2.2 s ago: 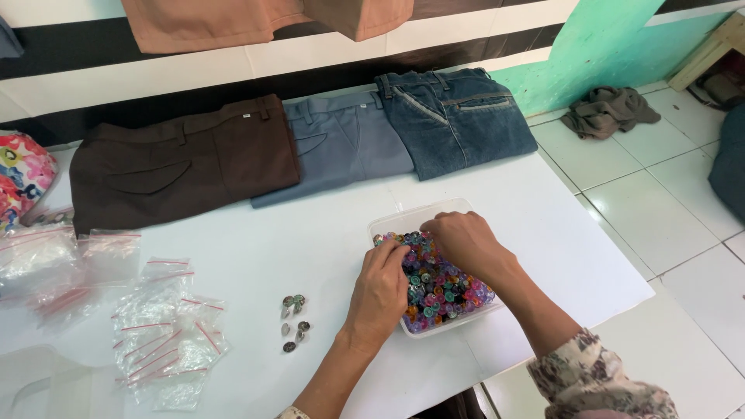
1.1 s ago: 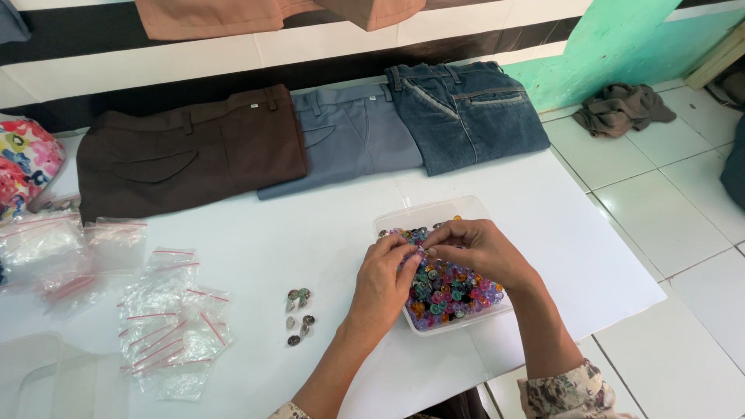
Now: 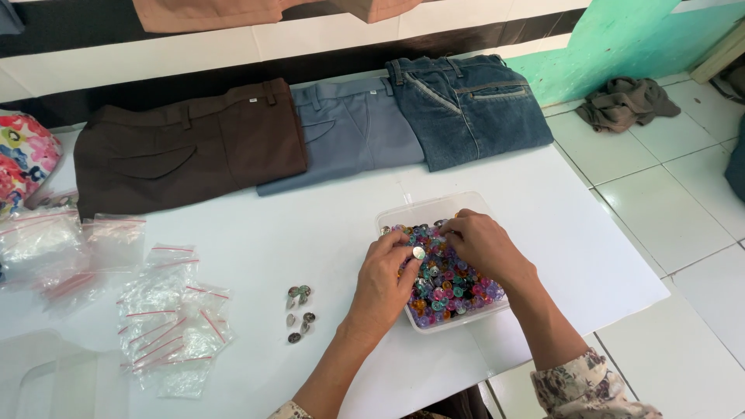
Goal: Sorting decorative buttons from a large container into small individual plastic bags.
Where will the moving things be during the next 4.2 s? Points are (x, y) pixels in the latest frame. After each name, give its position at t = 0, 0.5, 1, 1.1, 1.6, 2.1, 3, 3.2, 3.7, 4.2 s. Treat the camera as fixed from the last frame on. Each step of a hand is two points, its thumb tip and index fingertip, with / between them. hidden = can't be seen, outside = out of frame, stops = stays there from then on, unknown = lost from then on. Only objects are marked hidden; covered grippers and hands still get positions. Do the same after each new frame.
round silver button: (418, 253) (418, 253) (416, 254) (416, 254) (401, 268) (299, 357) (298, 344) stops
round bronze metal button: hidden hidden (440, 230) (434, 235) (403, 278) (307, 357) (301, 350) (299, 351) (293, 352) (293, 352)
left hand: (417, 259)/(414, 255) (416, 259)/(414, 256) (415, 260)/(412, 257) (415, 261)/(413, 256) (402, 284)/(401, 264) (295, 366)/(300, 343) (283, 367)/(277, 353) (220, 388)/(221, 373) (167, 415)/(168, 398) (175, 415)/(180, 395)
right hand: (450, 236)/(442, 234) (449, 241)/(444, 241) (444, 232)/(440, 230) (440, 234)/(435, 235) (411, 274)/(403, 273) (325, 352)/(321, 354) (318, 345)/(318, 333) (291, 335)/(283, 326) (179, 303)/(190, 295) (110, 301)/(130, 267)

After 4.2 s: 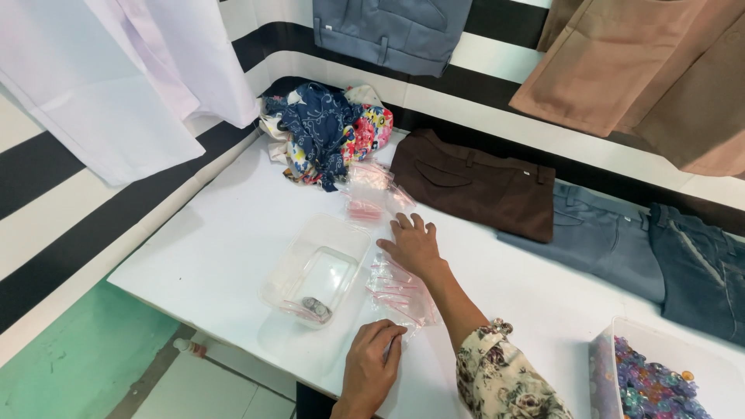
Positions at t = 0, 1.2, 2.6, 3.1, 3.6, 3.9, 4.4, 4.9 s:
round patterned metal button: (512, 327) (512, 327) (512, 327) (512, 327) (512, 327) (512, 327) (520, 321) (527, 314)
left hand: (396, 339)/(404, 329) (407, 267)/(409, 243) (508, 318)/(526, 306) (522, 351)/(525, 325) (514, 352)/(523, 330) (510, 335)/(516, 315) (510, 333)/(517, 308) (509, 336)/(520, 307)
right hand: (379, 240)/(394, 228) (542, 382)/(524, 362) (524, 326)/(523, 319) (519, 336)/(519, 332) (523, 344)/(517, 343) (535, 327)/(535, 318) (515, 329)/(503, 326) (534, 319)/(530, 314)

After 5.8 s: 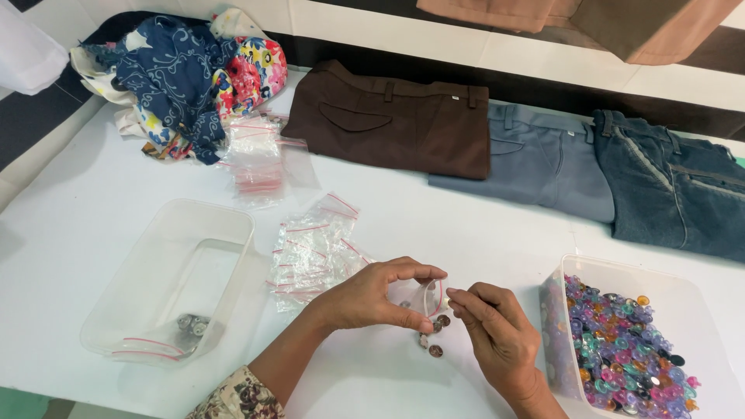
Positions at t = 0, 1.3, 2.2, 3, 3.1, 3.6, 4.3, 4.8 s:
round patterned metal button: (442, 320) (442, 320) (442, 320) (449, 299) (450, 297) (454, 286) (449, 293) hidden
right hand: (460, 303)/(457, 293) (452, 303)/(443, 305) (461, 298)/(452, 287) (438, 315)/(449, 331) (436, 313)/(436, 328) (462, 292)/(457, 284) (460, 305)/(456, 294) (453, 307)/(445, 298)

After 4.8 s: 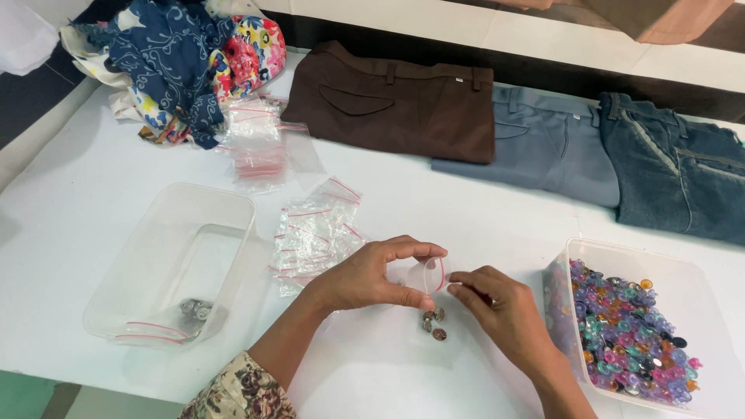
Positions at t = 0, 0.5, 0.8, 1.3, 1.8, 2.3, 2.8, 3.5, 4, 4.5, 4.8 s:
round silver button: (427, 326) (427, 326) (427, 326) (427, 326) (427, 326) (447, 306) (465, 287) hidden hidden hidden hidden
round dark metal button: (427, 317) (447, 291) (459, 275) (450, 274) hidden hidden hidden hidden hidden hidden hidden
left hand: (431, 307)/(445, 257) (432, 305)/(446, 258) (433, 309)/(449, 261) (435, 311)/(448, 263) (427, 301)/(442, 253) (426, 298)/(442, 252) (437, 315)/(453, 268) (437, 318)/(454, 274) (436, 299)/(457, 268) (418, 263)/(451, 250) (425, 260)/(456, 255)
right hand: (455, 291)/(447, 282) (439, 309)/(430, 315) (472, 279)/(464, 275) (463, 287)/(457, 273) (455, 297)/(445, 284) (404, 360)/(395, 364) (465, 296)/(462, 280) (463, 296)/(459, 277) (486, 276)/(477, 260) (432, 299)/(427, 293) (433, 295)/(436, 295)

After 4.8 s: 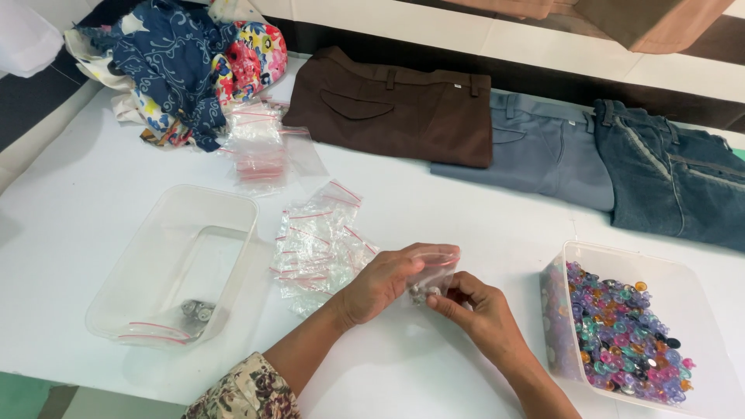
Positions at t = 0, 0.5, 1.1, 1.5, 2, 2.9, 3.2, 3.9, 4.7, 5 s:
small clear zip bag with red seal: (432, 277) (460, 257) (459, 263) (465, 266) (471, 281) (459, 270) (455, 277) stops
left hand: (422, 263)/(454, 258) (439, 273)/(446, 268) (437, 276)/(445, 277) (438, 279)/(437, 283) (448, 299)/(443, 285) (439, 284)/(439, 285) (443, 292)/(442, 289) (440, 290)/(438, 293) (440, 280)/(435, 280) (445, 286)/(444, 263)
right hand: (430, 299)/(433, 298) (452, 286)/(452, 287) (447, 287)/(447, 287) (450, 287)/(446, 280) (455, 281)/(453, 300) (457, 283)/(453, 279) (456, 283)/(451, 282) (449, 287)/(445, 285) (459, 283)/(454, 282) (468, 281)/(461, 278)

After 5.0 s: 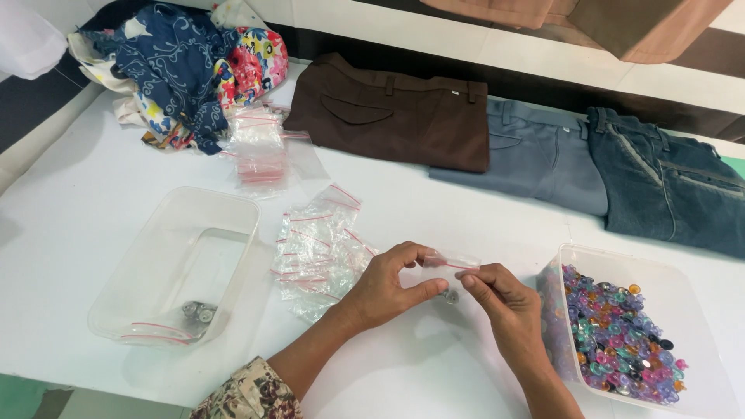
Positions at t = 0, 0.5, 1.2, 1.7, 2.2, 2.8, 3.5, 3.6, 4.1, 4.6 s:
small clear zip bag with red seal: (449, 277) (444, 282) (391, 295) (207, 265) (185, 298) (178, 318) (187, 320) (187, 320) hidden hidden
left hand: (445, 285)/(444, 263) (436, 271)/(434, 273) (322, 287)/(327, 263) (173, 350)/(178, 321) (175, 350)/(174, 329) (173, 351)/(166, 304) (188, 364)/(183, 306) (226, 356)/(226, 301) (593, 373)/(595, 366) (558, 317)/(568, 325)
right hand: (467, 281)/(460, 278) (459, 287)/(453, 277) (420, 293)/(413, 289) (236, 250)/(230, 243) (186, 283)/(181, 279) (170, 310)/(170, 301) (205, 310)/(196, 305) (254, 315)/(239, 303) (662, 374)/(614, 354) (674, 342)/(621, 314)

